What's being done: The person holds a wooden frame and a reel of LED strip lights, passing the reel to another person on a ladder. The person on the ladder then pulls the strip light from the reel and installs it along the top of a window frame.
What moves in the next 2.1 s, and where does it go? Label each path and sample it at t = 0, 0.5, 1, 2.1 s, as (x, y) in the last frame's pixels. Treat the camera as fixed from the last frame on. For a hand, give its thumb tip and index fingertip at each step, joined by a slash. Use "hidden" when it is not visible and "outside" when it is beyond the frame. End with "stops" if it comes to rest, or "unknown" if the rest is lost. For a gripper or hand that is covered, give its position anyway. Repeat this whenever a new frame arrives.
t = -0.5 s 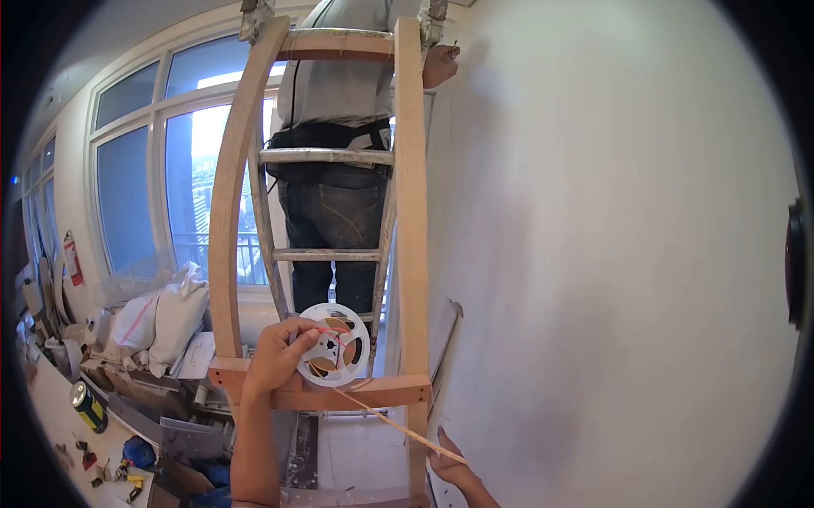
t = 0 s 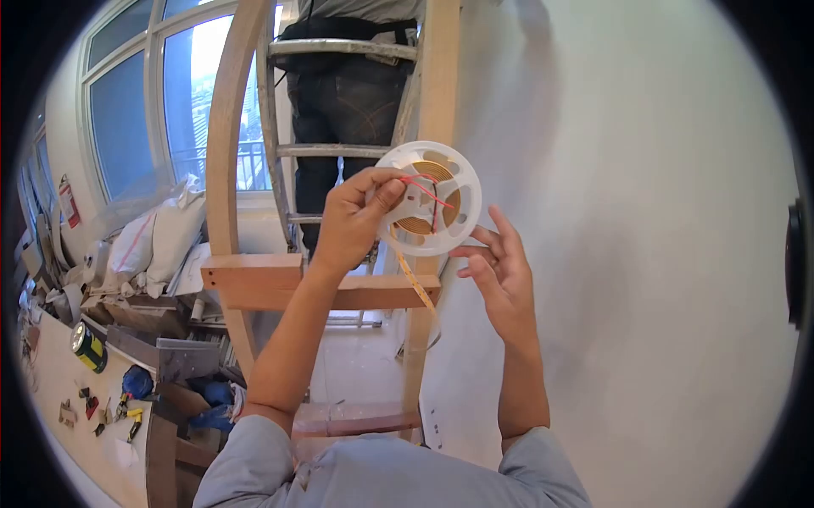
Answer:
white LED strip reel: (427, 198) (475, 141) outside outside
LED strip end with red and black wires: (420, 189) (462, 128) (333, 217) (332, 222)
left hand: (395, 184)/(403, 182) (440, 125)/(448, 121) (316, 215)/(318, 212) (315, 224)/(315, 222)
right hand: (468, 261)/(488, 214) (467, 171)/(469, 157) outside outside

